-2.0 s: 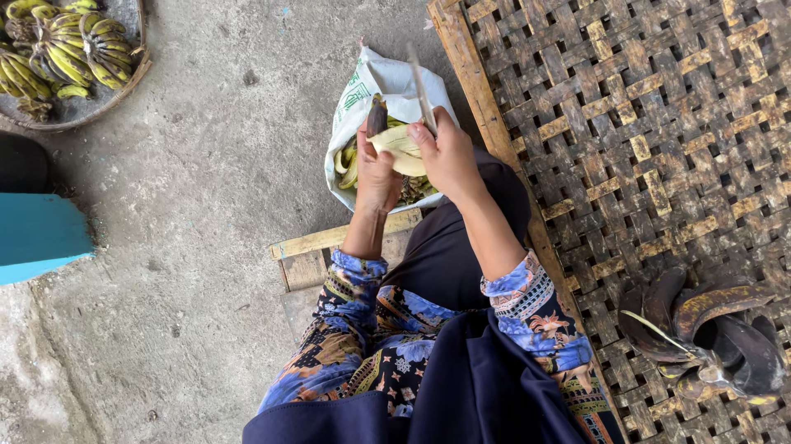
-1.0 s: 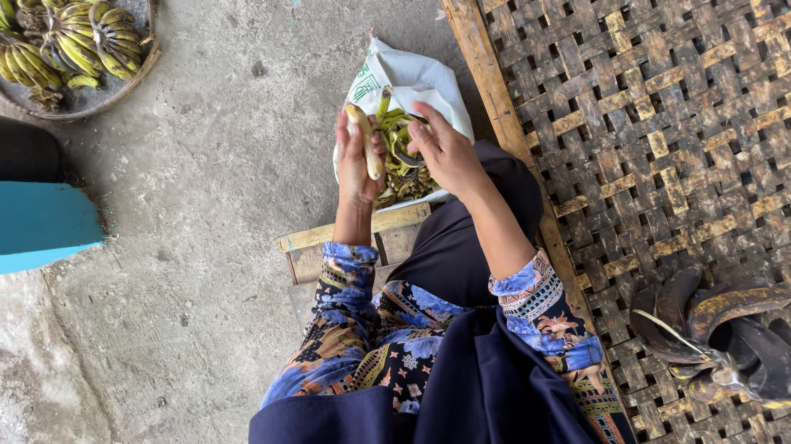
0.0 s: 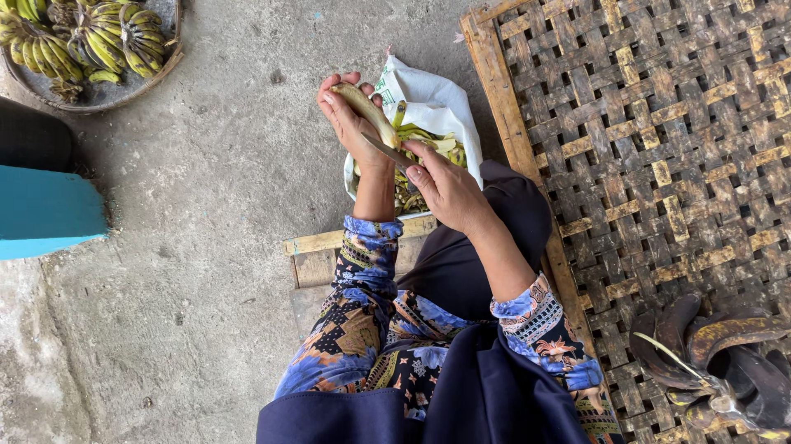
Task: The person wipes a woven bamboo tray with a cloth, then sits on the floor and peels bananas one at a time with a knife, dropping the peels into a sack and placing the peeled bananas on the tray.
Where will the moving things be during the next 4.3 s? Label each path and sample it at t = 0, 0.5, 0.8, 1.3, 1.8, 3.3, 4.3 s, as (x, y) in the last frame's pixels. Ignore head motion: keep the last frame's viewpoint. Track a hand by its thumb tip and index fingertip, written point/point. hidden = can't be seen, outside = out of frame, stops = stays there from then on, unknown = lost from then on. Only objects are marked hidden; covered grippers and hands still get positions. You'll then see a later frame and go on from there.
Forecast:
kitchen knife: (393, 154) (389, 152) (390, 150) (398, 150) (407, 141) (722, 334) (779, 417)
banana: (368, 111) (382, 122) (397, 139) (400, 167) (398, 172) (540, 113) (540, 113)
left hand: (326, 95)/(333, 80) (336, 100)/(348, 84) (358, 104)/(376, 94) (383, 120)/(401, 124) (393, 129)/(406, 127) (657, 240)/(669, 217) (644, 301)/(645, 276)
right hand: (410, 167)/(407, 143) (412, 167)/(408, 131) (412, 167)/(413, 128) (417, 170)/(421, 135) (420, 162)/(422, 132) (684, 342)/(722, 363) (750, 399)/(775, 403)

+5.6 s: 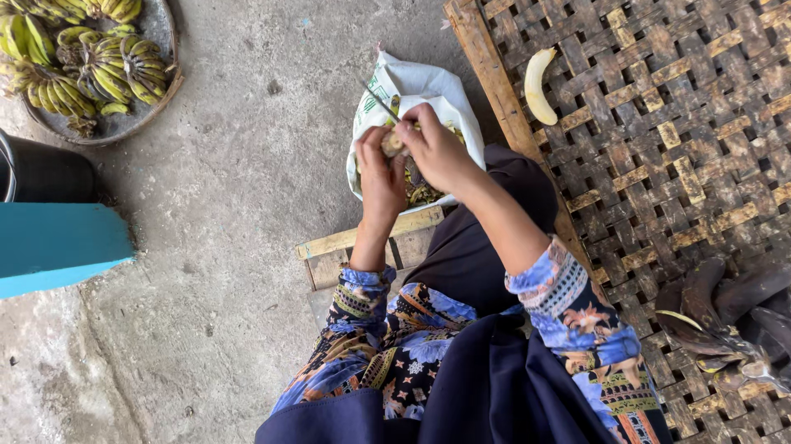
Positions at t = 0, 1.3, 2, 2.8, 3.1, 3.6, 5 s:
kitchen knife: (389, 111) (383, 130) (408, 111) (399, 153) (383, 153) (376, 157) (383, 132)
banana: (394, 144) (384, 150) (391, 151) (361, 141) (351, 119) (354, 121) (387, 158)
left hand: (403, 152)/(384, 127) (365, 147)/(390, 124) (385, 146)/(380, 123) (325, 122)/(330, 99) (308, 107)/(310, 90) (310, 109)/(320, 92) (370, 113)/(381, 113)
right hand: (404, 126)/(411, 125) (398, 147)/(405, 139) (400, 134)/(400, 138) (407, 137)/(399, 124) (392, 160)/(380, 131) (390, 164)/(379, 135) (403, 151)/(400, 122)

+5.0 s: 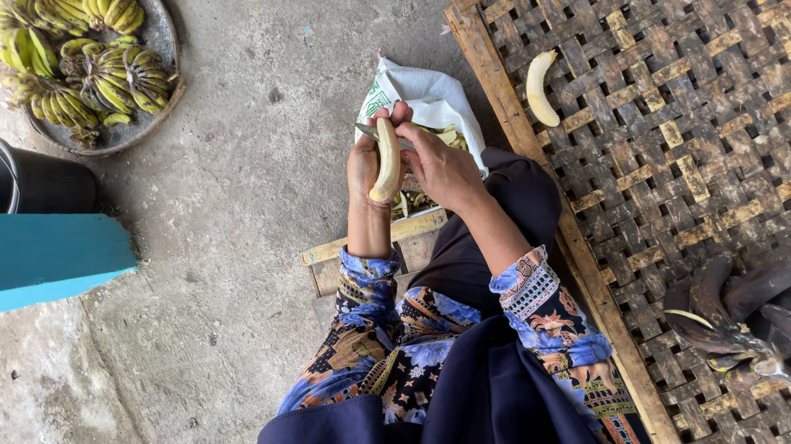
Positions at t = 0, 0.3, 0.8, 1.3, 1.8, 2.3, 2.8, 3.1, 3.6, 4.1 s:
kitchen knife: (383, 137) (387, 127) (630, 60) (740, 285) (695, 266) outside (582, 103) (412, 119) (393, 125) (412, 130)
banana: (388, 163) (392, 165) (465, 85) (544, 61) (571, 56) stops
banana: hidden hidden hidden hidden hidden hidden (525, 87) (410, 117) (396, 142) (379, 153)
bunch of blackened bananas: (730, 318) (730, 318) (730, 318) (730, 318) (745, 318) (758, 311) (724, 322) stops
left hand: (370, 118)/(381, 117) (378, 121)/(393, 117) (468, 33)/(468, 34) (574, 29)/outside (626, 90)/(636, 67) (707, 266)/(714, 257) (544, 101)/(527, 64) (419, 127)/(406, 98) (405, 147)/(396, 130) (393, 155)/(370, 136)
right hand: (404, 156)/(401, 127) (411, 153)/(404, 121) (597, 109)/(653, 72) (707, 310)/(760, 316) (675, 298)/(722, 287) outside (578, 134)/(595, 97) (423, 138)/(434, 93) (403, 138)/(415, 123) (412, 122)/(418, 130)

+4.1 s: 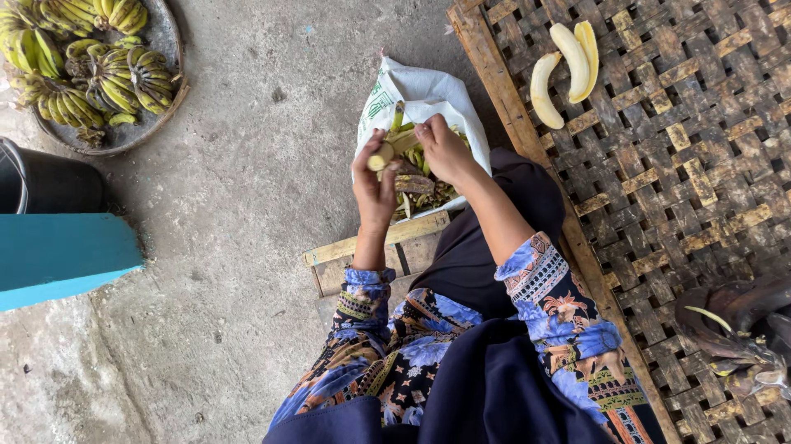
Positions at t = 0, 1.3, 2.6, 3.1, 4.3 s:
kitchen knife: (418, 133) (386, 156) (401, 134) (403, 131) (380, 163)
banana: (384, 158) (378, 162) (391, 164) (362, 164) (354, 128)
left hand: (398, 160)/(375, 141) (359, 156)/(379, 131) (388, 158)/(373, 130) (331, 142)/(338, 127) (309, 116)/(312, 98)
right hand: (418, 126)/(424, 133) (385, 165)/(398, 157) (395, 147)/(400, 150) (403, 138)/(415, 131) (394, 170)/(384, 140)

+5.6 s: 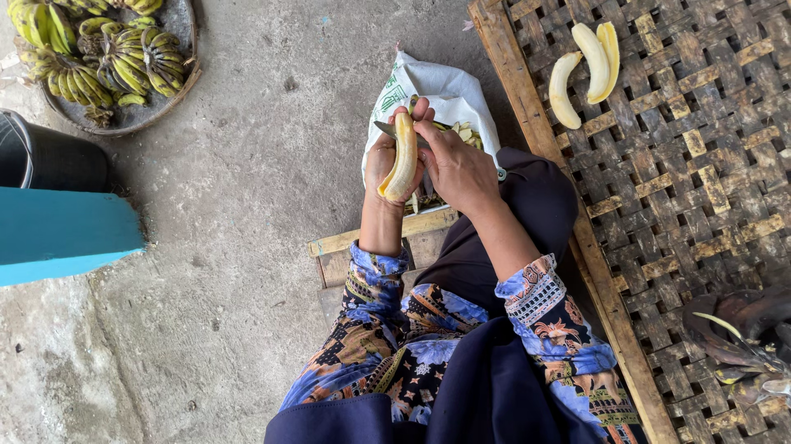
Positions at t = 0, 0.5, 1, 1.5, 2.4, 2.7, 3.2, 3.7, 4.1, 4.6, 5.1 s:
kitchen knife: (395, 133) (403, 117) (655, 71) outside (738, 301) outside (698, 157) (463, 140) (417, 130) (400, 121) (430, 137)
banana: (403, 158) (410, 158) (497, 95) (599, 74) (627, 82) stops
banana: hidden hidden hidden hidden hidden outside (624, 119) (444, 140) (413, 143) (397, 153) (342, 151)
left hand: (391, 120)/(401, 114) (394, 117)/(412, 108) (496, 32)/(504, 45) (614, 79)/(620, 32) (712, 209)/(718, 187) (759, 297)/(772, 284) (628, 133)/(637, 104) (463, 153)/(457, 117) (424, 146)/(414, 119) (410, 157)/(399, 131) (348, 157)/(322, 131)
right hand: (421, 152)/(420, 121) (430, 146)/(423, 115) (624, 104)/(673, 71) (760, 318)/outside (713, 327)/(784, 319) (753, 339)/outside (707, 199)/(710, 154) (479, 161)/(483, 110) (426, 148)/(437, 111) (413, 137)/(415, 136) (427, 135)/(424, 151)

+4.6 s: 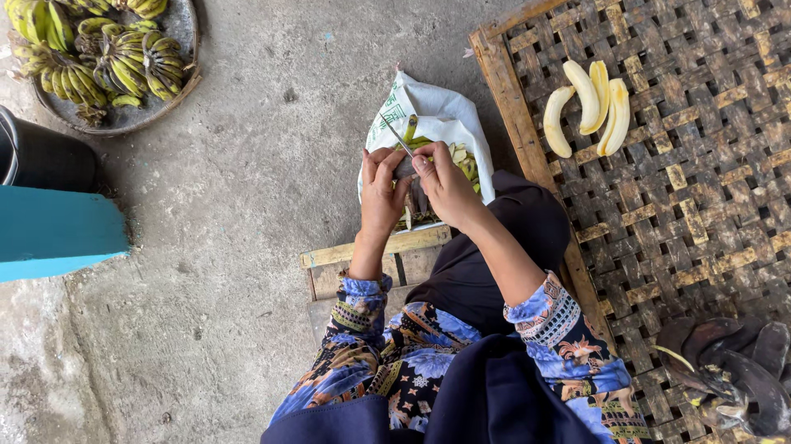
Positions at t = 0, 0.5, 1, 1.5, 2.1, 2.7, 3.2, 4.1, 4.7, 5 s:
kitchen knife: (403, 143) (430, 158) (420, 147) (418, 155) (410, 150) (415, 150) (447, 144) (412, 157) (415, 156) (424, 148)
banana: (398, 173) (345, 169) (320, 181) (399, 188) (401, 181) (405, 199) (402, 175) (385, 171) (388, 173) (395, 182)
left hand: (410, 177)/(401, 152) (351, 175)/(327, 149) (302, 164)/(296, 157) (383, 172)/(396, 162) (384, 167)/(396, 169) (387, 168)/(401, 166) (411, 177)/(406, 159) (386, 167)/(389, 155) (380, 162)/(400, 151) (372, 167)/(402, 152)
right hand: (416, 159)/(417, 158) (427, 157)/(423, 172) (427, 155)/(423, 166) (414, 157)/(416, 157) (410, 165)/(407, 160) (419, 166)/(424, 166) (436, 148)/(431, 151) (411, 179)/(428, 165) (414, 180)/(431, 163) (420, 168)/(430, 167)

